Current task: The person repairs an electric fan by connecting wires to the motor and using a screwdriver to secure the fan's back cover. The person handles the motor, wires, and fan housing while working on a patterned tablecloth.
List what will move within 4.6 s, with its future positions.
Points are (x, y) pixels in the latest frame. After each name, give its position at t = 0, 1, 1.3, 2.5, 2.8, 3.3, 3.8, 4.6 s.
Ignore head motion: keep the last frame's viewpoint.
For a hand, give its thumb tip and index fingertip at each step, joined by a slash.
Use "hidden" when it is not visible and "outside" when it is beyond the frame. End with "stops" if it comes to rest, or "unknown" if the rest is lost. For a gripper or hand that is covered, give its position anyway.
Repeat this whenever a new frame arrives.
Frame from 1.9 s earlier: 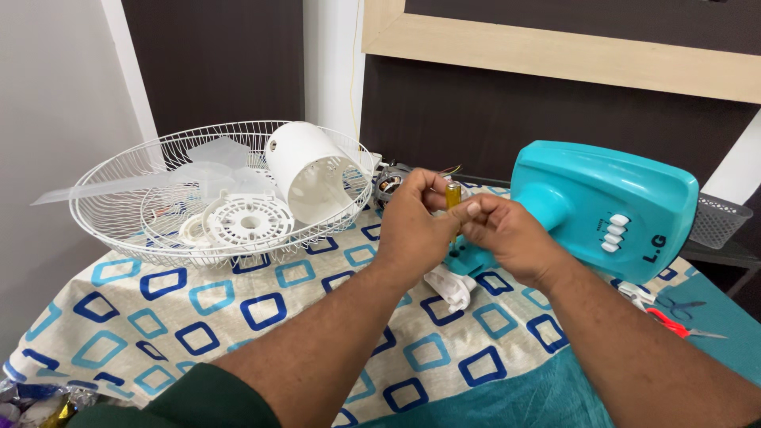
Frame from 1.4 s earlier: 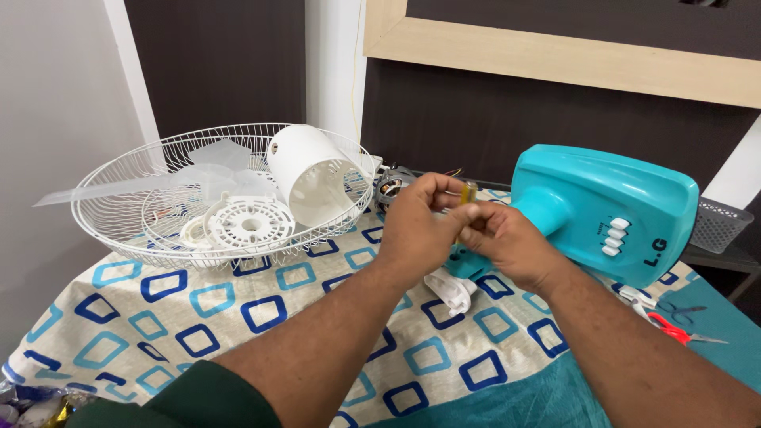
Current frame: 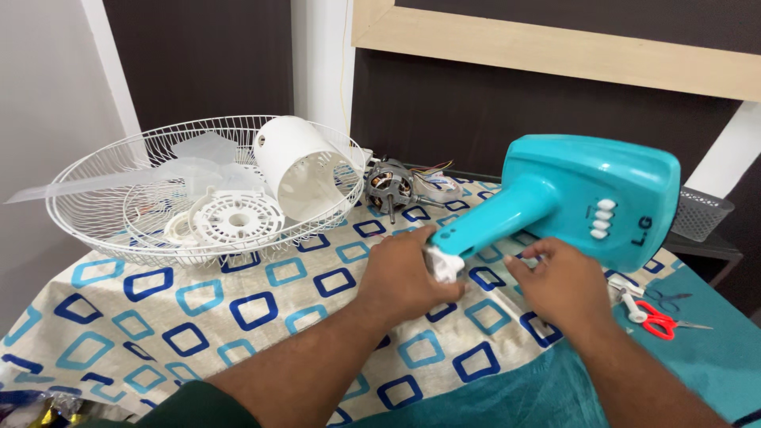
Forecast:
yellow-handled screwdriver: (531, 262) (542, 277) (542, 277) (542, 277) (542, 277) (545, 296) (518, 211) (477, 171)
white plastic neck joint: (444, 264) (443, 247) (444, 246) (436, 226) (423, 232) (425, 238) stops
left hand: (462, 295)/(433, 235) (460, 271)/(449, 214) (462, 269)/(448, 212) (427, 250)/(439, 248) (397, 224)/(446, 236) (412, 223)/(449, 234) stops
right hand: (509, 265)/(529, 263) (460, 253)/(438, 247) (458, 255)/(440, 247) (482, 235)/(464, 240) (476, 248)/(459, 249) (528, 272)/(564, 265) (524, 199)/(516, 195) (469, 175)/(500, 133)

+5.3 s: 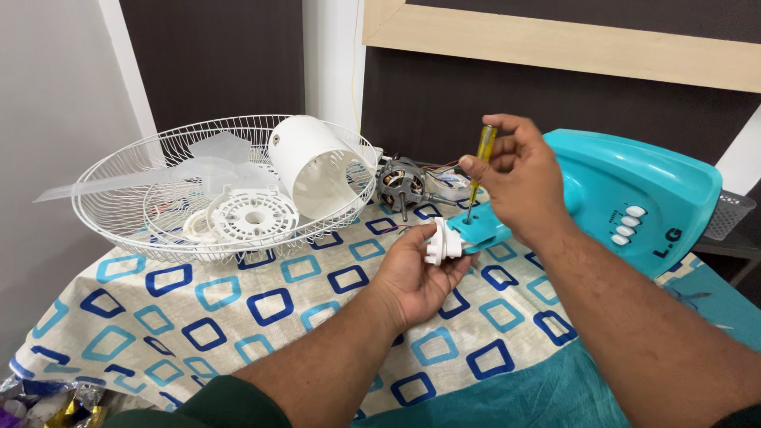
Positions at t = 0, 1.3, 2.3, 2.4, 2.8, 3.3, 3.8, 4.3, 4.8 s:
yellow-handled screwdriver: (480, 166) (493, 166) (546, 152) (553, 165) (502, 217) (485, 203) (480, 200) (518, 275) (524, 280)
teal fan base with stand: (592, 200) (596, 202) (610, 202) (608, 201) (592, 199) stops
long metal bolt: hidden hidden hidden hidden hidden hidden hidden (500, 230) (532, 253)
right hand: (467, 161)/(484, 125) (493, 153)/(506, 114) (535, 142)/(556, 109) (526, 162)/(531, 141) (463, 232)/(468, 221) (463, 227)/(473, 227) (459, 210)/(471, 207) (504, 222)/(503, 232) (518, 241)/(489, 234)

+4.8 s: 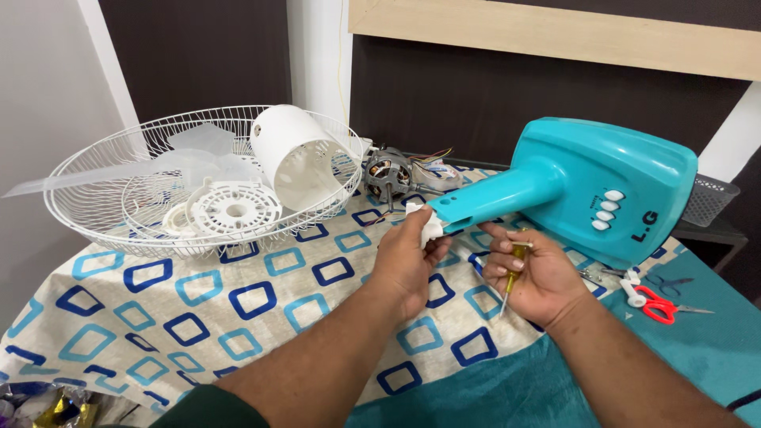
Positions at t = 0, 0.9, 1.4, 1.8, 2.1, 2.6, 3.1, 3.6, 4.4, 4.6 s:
yellow-handled screwdriver: (514, 271) (507, 277) (510, 277) (511, 277) (498, 277) (413, 273) (493, 253) (515, 259) (678, 251) (683, 239)
teal fan base with stand: (577, 190) (563, 197) stops
white plastic neck joint: (428, 224) (361, 228) (358, 244) (349, 241) (349, 241) (349, 241) (349, 241) (353, 234) (341, 240) (341, 240)
long metal bolt: (521, 244) (512, 253) (517, 257) (510, 252) (441, 258) (333, 268) stops
left hand: (424, 209)/(438, 218) (377, 237)/(355, 247) (350, 268)/(330, 247) (337, 274)/(316, 227) (326, 286)/(321, 266) (326, 301)/(324, 286) (336, 285)/(341, 259) (335, 270)/(355, 249) (430, 261)/(405, 229) (447, 255)/(415, 231)
right hand: (508, 231)/(479, 225) (503, 228)/(495, 239) (507, 229)/(507, 240) (511, 226)/(503, 235) (469, 237)/(461, 246) (378, 245)/(369, 244) (465, 265)/(468, 277) (483, 258)/(483, 271) (622, 239)/(674, 232) (610, 237)/(689, 226)

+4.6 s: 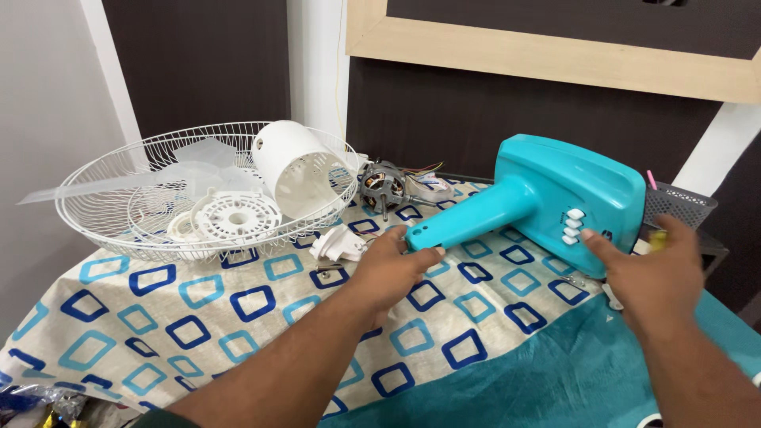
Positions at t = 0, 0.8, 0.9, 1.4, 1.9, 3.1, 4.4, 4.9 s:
yellow-handled screwdriver: (658, 241) (619, 265) (615, 268) (592, 281) (594, 327) (570, 300) (604, 275) (485, 267)
teal fan base with stand: (545, 202) (599, 199) (598, 189) (521, 175) (467, 213) (504, 202) stops
left hand: (439, 257)/(409, 236) (435, 258)/(433, 233) (434, 259)/(434, 236) (428, 252)/(426, 233) (445, 255)/(382, 187) (424, 220)/(417, 193) (414, 251)/(419, 211) (418, 256)/(419, 212)
right hand: (591, 240)/(664, 229) (656, 226)/(654, 235) (663, 223)/(646, 236) (591, 218)/(579, 240) (548, 239)/(534, 266) (590, 234)/(554, 269) (641, 228)/(612, 246) (494, 266)/(472, 275)

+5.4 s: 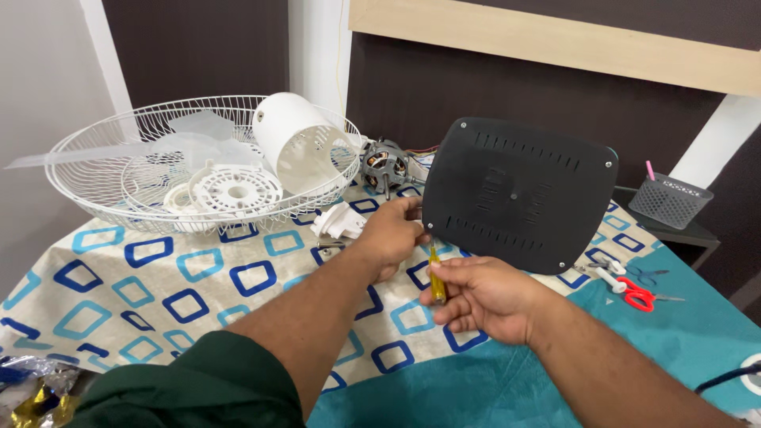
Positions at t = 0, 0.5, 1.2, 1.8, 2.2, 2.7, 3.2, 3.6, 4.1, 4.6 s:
yellow-handled screwdriver: (435, 273) (453, 267) (458, 244) (450, 249) (447, 260) (439, 260) (433, 252) (427, 253) (423, 245) (428, 251)
right hand: (440, 266)/(430, 283) (459, 257)/(443, 271) (460, 230)/(438, 241) (436, 255)/(440, 257) (446, 234)/(423, 254) (440, 246)/(426, 248) (433, 232)/(421, 247) (427, 236)/(422, 240) (442, 236)/(416, 241) (422, 232)/(420, 241)

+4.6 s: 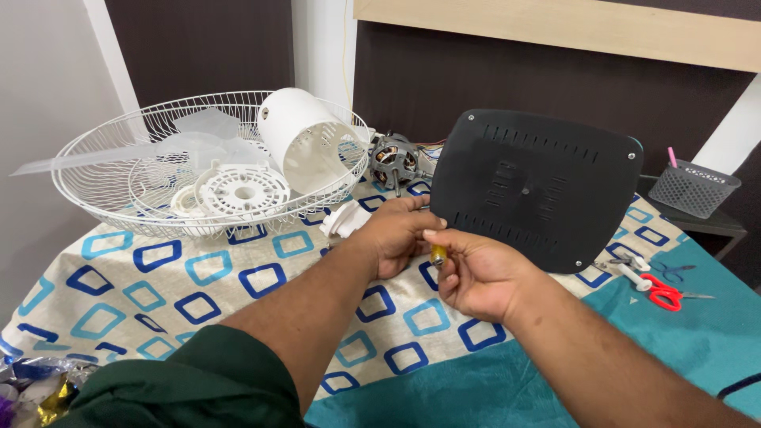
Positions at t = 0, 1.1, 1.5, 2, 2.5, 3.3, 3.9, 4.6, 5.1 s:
yellow-handled screwdriver: (438, 251) (439, 252) (440, 254) (438, 256) (431, 253) (441, 244) (520, 216) (618, 223) (618, 224)
left hand: (442, 222)/(446, 205) (444, 220)/(445, 203) (444, 222)/(446, 203) (444, 227)/(441, 202) (443, 227)/(442, 202) (443, 225)/(444, 206) (433, 226)/(434, 200) (438, 227)/(421, 224) (436, 225)/(424, 226)
right hand: (431, 232)/(429, 241) (436, 228)/(427, 238) (437, 231)/(430, 243) (436, 239)/(428, 248) (446, 240)/(422, 248) (443, 220)/(428, 236) (497, 230)/(501, 227) (571, 218)/(602, 232) (571, 216)/(604, 229)

